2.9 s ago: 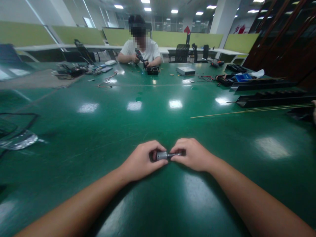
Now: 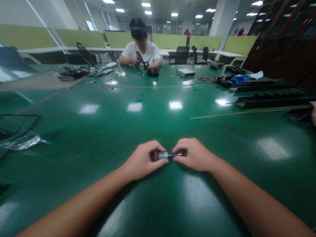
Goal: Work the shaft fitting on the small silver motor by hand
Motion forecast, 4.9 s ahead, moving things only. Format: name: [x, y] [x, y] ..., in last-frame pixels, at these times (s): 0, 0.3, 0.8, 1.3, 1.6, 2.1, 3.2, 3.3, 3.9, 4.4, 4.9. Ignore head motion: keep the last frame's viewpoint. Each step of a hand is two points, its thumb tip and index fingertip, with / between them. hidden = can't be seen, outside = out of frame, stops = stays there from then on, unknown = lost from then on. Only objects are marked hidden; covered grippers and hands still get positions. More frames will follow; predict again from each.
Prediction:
dark metal shaft fitting: [178, 155] [181, 154] [185, 153] [186, 152] [189, 151] [190, 150] [175, 154] [175, 154] [175, 154] [179, 154] [183, 152]
right hand: [175, 158]/[173, 156] [177, 158]/[175, 156] [181, 158]/[178, 156] [182, 157]/[180, 155] [186, 155]/[183, 153] [187, 156]/[184, 154] [169, 157]/[168, 156] [169, 158]/[168, 156] [170, 159]/[168, 156] [175, 158]/[173, 156] [179, 156]/[177, 154]

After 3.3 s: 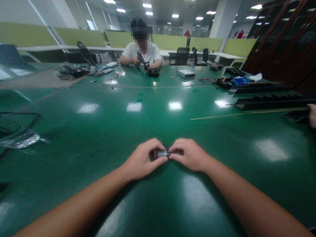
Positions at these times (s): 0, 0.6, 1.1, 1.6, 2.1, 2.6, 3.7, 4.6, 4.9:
dark metal shaft fitting: [175, 153] [175, 154] [179, 154] [183, 151] [191, 148] [190, 150] [176, 154] [180, 153] [182, 153]
right hand: [170, 157]/[168, 156] [170, 158]/[168, 156] [175, 158]/[173, 155] [179, 156]/[177, 154] [188, 153]/[186, 151] [186, 155]/[184, 153] [171, 158]/[168, 156] [176, 158]/[172, 156] [179, 157]/[175, 155]

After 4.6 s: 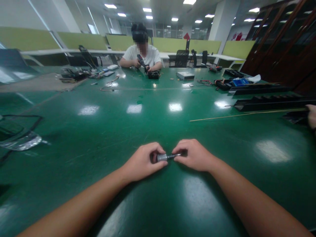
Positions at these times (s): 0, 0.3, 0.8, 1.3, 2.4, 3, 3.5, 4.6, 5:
dark metal shaft fitting: [180, 154] [182, 153] [185, 153] [188, 152] [174, 157] [177, 157] [180, 156] [189, 152] [182, 154]
right hand: [176, 159]/[172, 157] [178, 158]/[175, 156] [181, 157]/[179, 156] [187, 156]/[183, 154] [169, 160]/[167, 159] [173, 161]/[169, 159] [177, 160]/[173, 158] [188, 156]/[184, 154] [177, 160]/[174, 157]

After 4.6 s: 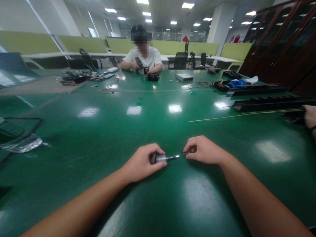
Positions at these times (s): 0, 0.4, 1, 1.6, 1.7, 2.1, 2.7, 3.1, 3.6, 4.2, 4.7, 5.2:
dark metal shaft fitting: [189, 153] [182, 154] [173, 157] [175, 158] [176, 157] [183, 154] [186, 152] [173, 156] [173, 156] [175, 155] [179, 155] [182, 154]
right hand: [188, 156]/[184, 155] [177, 160]/[174, 158] [169, 162]/[167, 159] [171, 162]/[169, 160] [173, 161]/[170, 159] [180, 158]/[177, 157] [184, 157]/[181, 154] [169, 162]/[168, 160] [169, 162]/[167, 158] [172, 161]/[169, 158] [175, 159]/[172, 157] [178, 159]/[175, 157]

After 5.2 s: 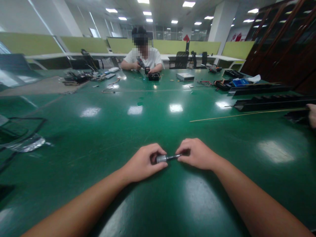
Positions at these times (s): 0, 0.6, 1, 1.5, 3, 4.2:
dark metal shaft fitting: [183, 154] [184, 154] [187, 153] [189, 151] [177, 156] [184, 154]
right hand: [179, 159]/[176, 157] [181, 158]/[178, 156] [184, 157]/[180, 155] [187, 155]/[184, 153] [172, 161]/[170, 159] [180, 159]/[177, 157]

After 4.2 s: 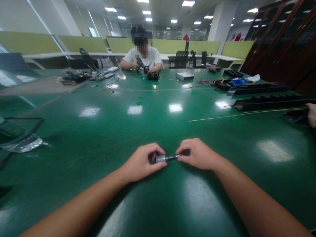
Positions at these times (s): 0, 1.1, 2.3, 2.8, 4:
dark metal shaft fitting: [183, 154] [187, 152] [173, 156] stops
right hand: [179, 159]/[176, 157] [185, 157]/[182, 155] [168, 160]/[167, 159] stops

